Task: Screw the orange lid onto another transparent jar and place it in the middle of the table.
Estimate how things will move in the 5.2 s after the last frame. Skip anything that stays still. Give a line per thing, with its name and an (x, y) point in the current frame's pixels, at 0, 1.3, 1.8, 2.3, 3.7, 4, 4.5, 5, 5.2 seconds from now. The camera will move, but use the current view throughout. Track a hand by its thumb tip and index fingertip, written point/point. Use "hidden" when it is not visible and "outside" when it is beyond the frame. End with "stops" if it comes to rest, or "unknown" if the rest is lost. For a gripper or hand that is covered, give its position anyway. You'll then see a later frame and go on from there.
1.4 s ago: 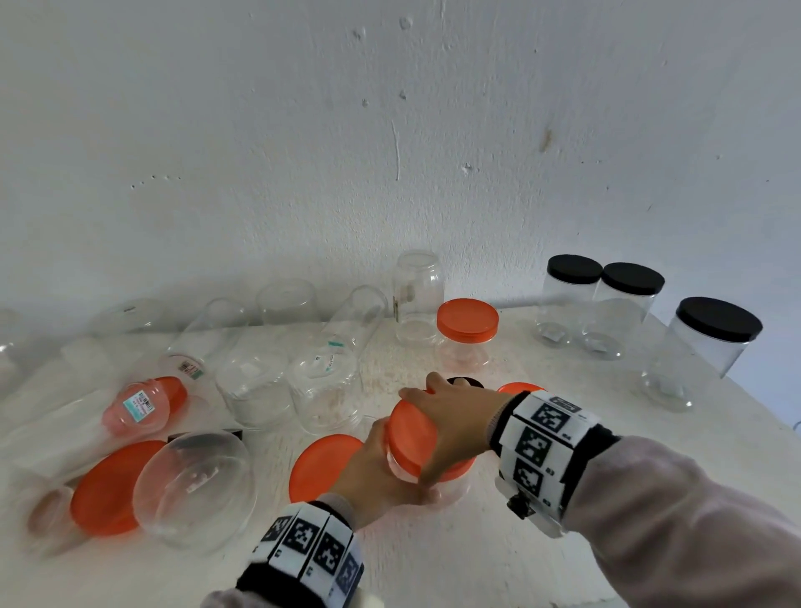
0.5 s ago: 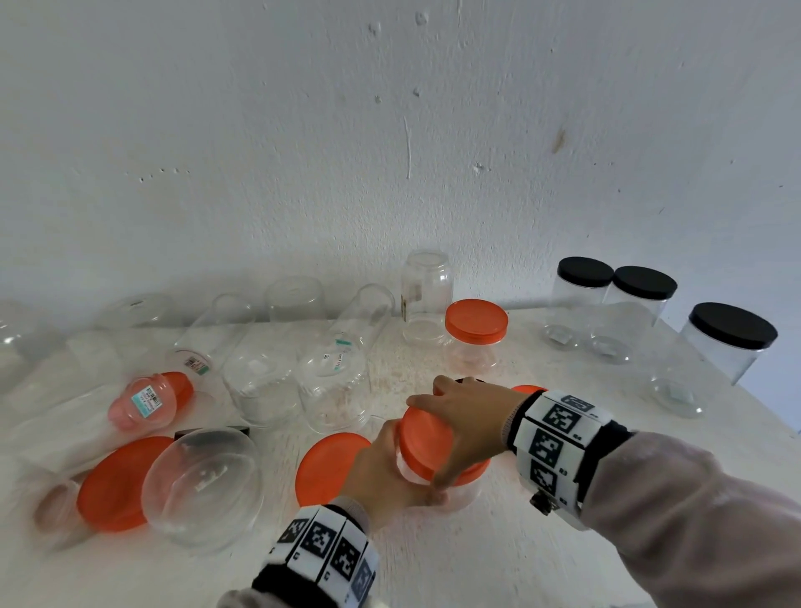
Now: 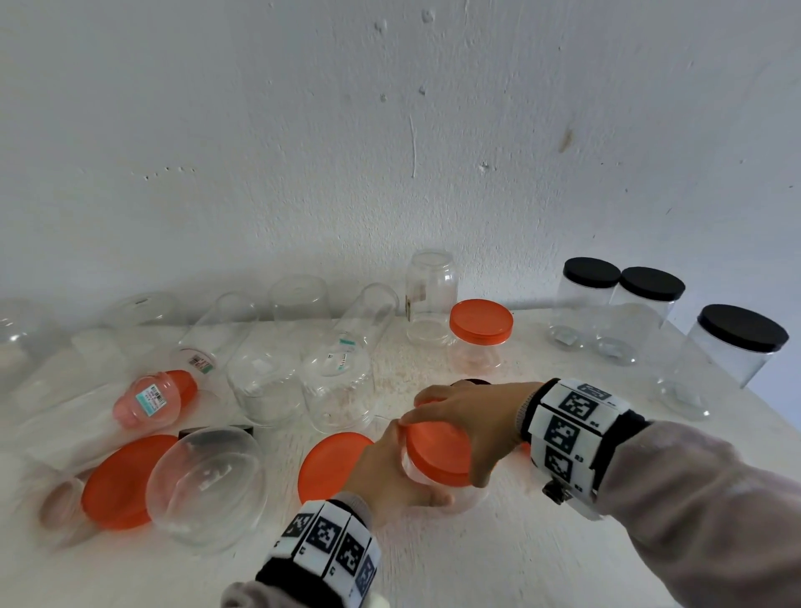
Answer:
right hand: (475, 482)/(399, 420) (427, 491)/(421, 395) (419, 479)/(428, 395) (447, 492)/(414, 404) (445, 490)/(421, 394) (446, 491)/(419, 402) (431, 481)/(429, 394) (427, 481)/(432, 393) (423, 475)/(437, 391)

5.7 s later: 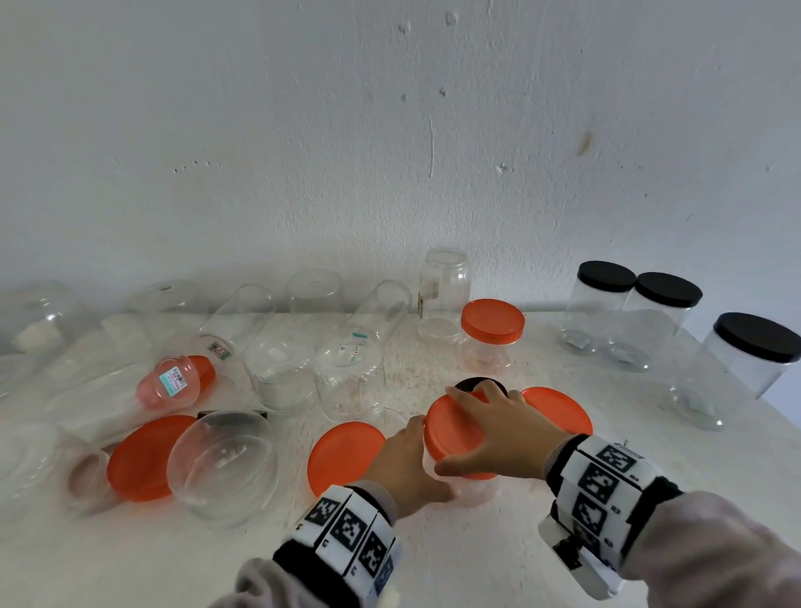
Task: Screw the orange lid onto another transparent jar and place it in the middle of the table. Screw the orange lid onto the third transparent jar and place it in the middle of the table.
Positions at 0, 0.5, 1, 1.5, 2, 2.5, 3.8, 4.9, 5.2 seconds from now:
short transparent jar: (464, 478) (440, 378) (426, 362) (417, 366) stops
orange screw lid: (467, 436) (444, 351) (430, 338) (418, 333) stops
short transparent jar: (224, 466) (224, 466) (217, 452) (258, 395) (268, 394) (321, 416) (464, 479) stops
orange screw lid: (347, 459) (347, 459) (347, 459) (347, 459) (342, 469) (411, 447) (473, 438) stops
left hand: (463, 487)/(436, 414) (306, 446)/(278, 381) (274, 474)/(255, 389) (271, 393)/(231, 337) (269, 386)/(229, 377) (335, 435)/(282, 383) (473, 497)/(460, 426) (474, 494)/(441, 418) (475, 492)/(443, 418)
right hand: (433, 467)/(445, 385) (411, 378)/(438, 311) (400, 356)/(436, 312) (396, 375)/(415, 344) (339, 524)/(336, 425) (403, 497)/(399, 391) (470, 480)/(433, 392) (454, 487)/(427, 398) (433, 474)/(442, 392)

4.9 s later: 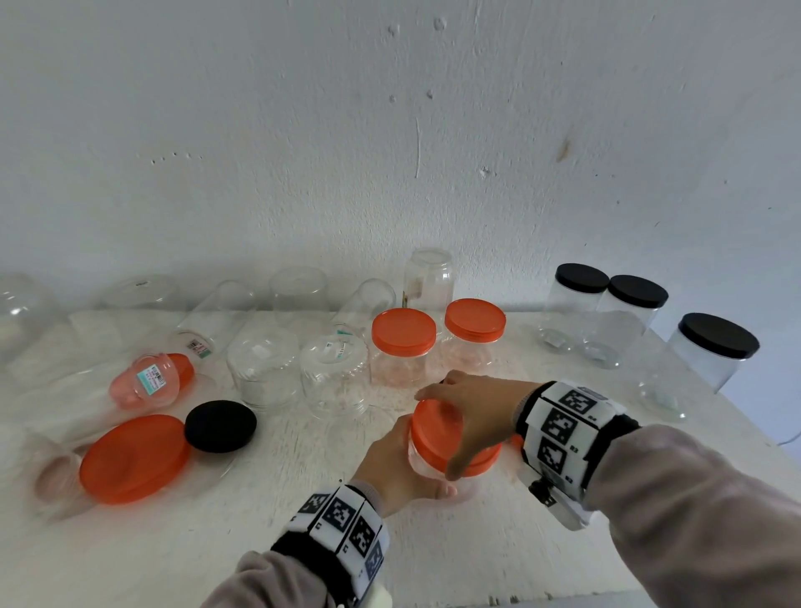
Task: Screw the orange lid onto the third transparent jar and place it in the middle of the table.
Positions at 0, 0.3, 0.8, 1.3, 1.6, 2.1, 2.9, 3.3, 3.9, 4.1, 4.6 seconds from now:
short transparent jar: (449, 474) (452, 475) (452, 474) (452, 474) (451, 474) (452, 475) (451, 477) (453, 478) (449, 480) (449, 479) (431, 449)
orange screw lid: (454, 436) (455, 432) (455, 431) (455, 433) (454, 435) (455, 436) (454, 438) (456, 438) (452, 438) (452, 436) (437, 411)
left hand: (459, 487)/(427, 414) (460, 484)/(428, 414) (463, 485)/(428, 413) (461, 485)/(427, 413) (459, 485)/(426, 416) (459, 486)/(425, 415) (456, 491)/(426, 417) (460, 490)/(430, 410) (457, 491)/(425, 410) (458, 488)/(425, 410) (440, 463)/(409, 387)
right hand: (441, 480)/(413, 394) (421, 468)/(427, 388) (423, 470)/(425, 387) (423, 468)/(425, 384) (442, 479)/(413, 395) (448, 481)/(416, 394) (438, 483)/(416, 395) (435, 483)/(420, 392) (417, 469)/(428, 387) (419, 469)/(430, 385) (453, 371)/(451, 355)

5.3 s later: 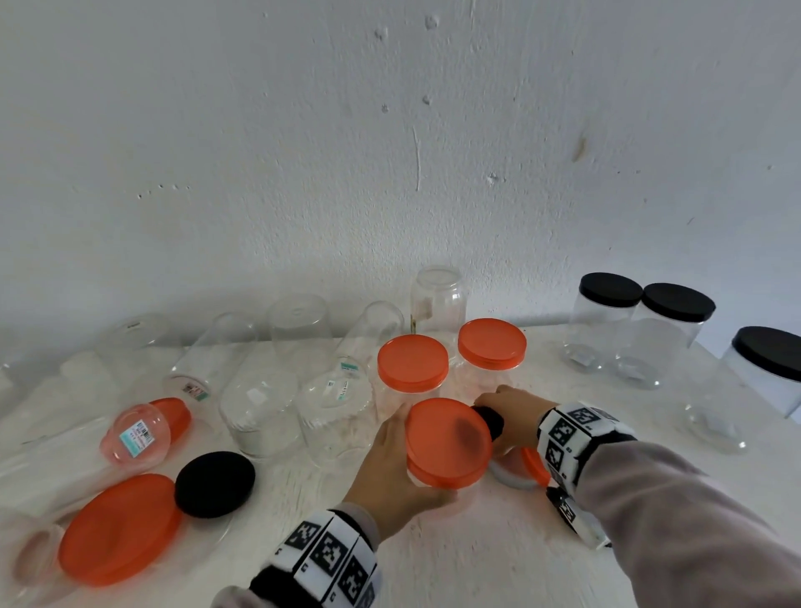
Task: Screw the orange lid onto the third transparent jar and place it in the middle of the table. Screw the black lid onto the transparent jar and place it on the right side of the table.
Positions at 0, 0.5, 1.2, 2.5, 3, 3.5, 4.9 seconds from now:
short transparent jar: (443, 480) (444, 463) (445, 454) (445, 454) (445, 454) (445, 454) hidden
orange screw lid: (447, 441) (449, 426) (429, 417) stops
black screw lid: (486, 422) (493, 421) (556, 380) (519, 389) (501, 451) (495, 472) (422, 531)
tall transparent jar: (370, 340) (370, 340) (379, 329) (356, 298) (365, 339) (433, 466) (440, 512)
left hand: (461, 490)/(410, 392) (460, 473)/(410, 385) (405, 325)/(383, 306) (370, 316)/(335, 289) (367, 392)/(337, 314) (428, 560)/(410, 451) (467, 537)/(434, 435)
right hand: (492, 453)/(475, 410) (482, 445)/(487, 406) (534, 414)/(555, 359) (504, 451)/(488, 379) (467, 452)/(473, 381) (455, 419)/(463, 354) (414, 511)/(409, 432)

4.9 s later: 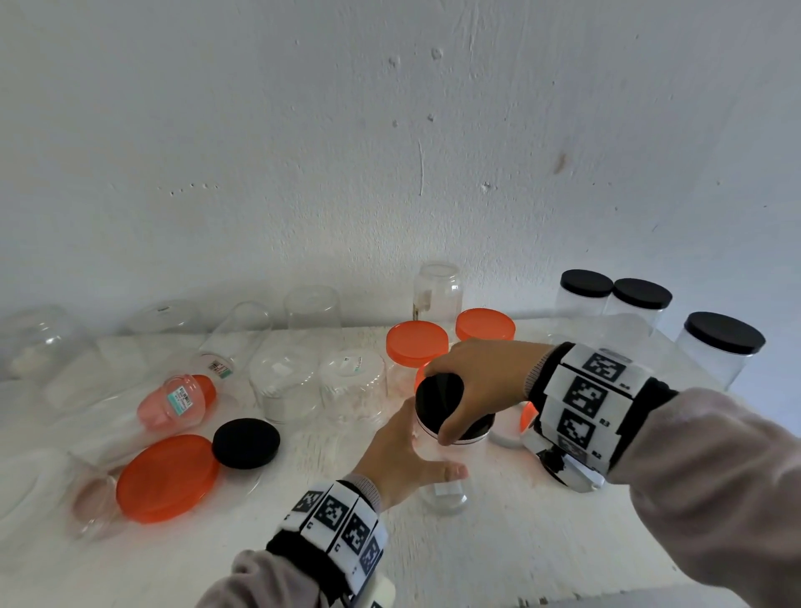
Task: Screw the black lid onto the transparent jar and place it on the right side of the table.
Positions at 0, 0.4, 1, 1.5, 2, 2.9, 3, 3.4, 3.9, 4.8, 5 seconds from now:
right hand: (430, 440)/(422, 387) (445, 449)/(415, 378) (448, 446)/(413, 380) (447, 445)/(411, 379) (452, 444)/(409, 379) (419, 436)/(430, 384) (437, 447)/(417, 379) (418, 436)/(432, 383) (419, 437)/(434, 382) (424, 439)/(408, 388) (431, 444)/(405, 383)

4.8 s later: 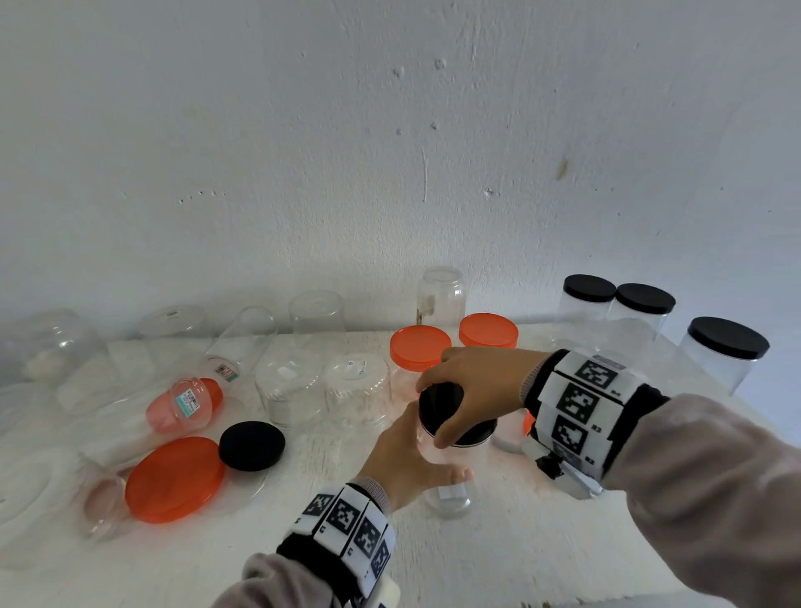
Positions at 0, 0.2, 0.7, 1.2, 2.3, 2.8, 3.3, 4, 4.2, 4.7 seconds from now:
right hand: (427, 442)/(411, 391) (434, 447)/(408, 387) (433, 446)/(405, 388) (433, 445)/(407, 392) (449, 452)/(407, 393) (445, 451)/(406, 389) (443, 452)/(408, 391) (420, 439)/(415, 389) (430, 448)/(407, 386) (433, 448)/(401, 388)

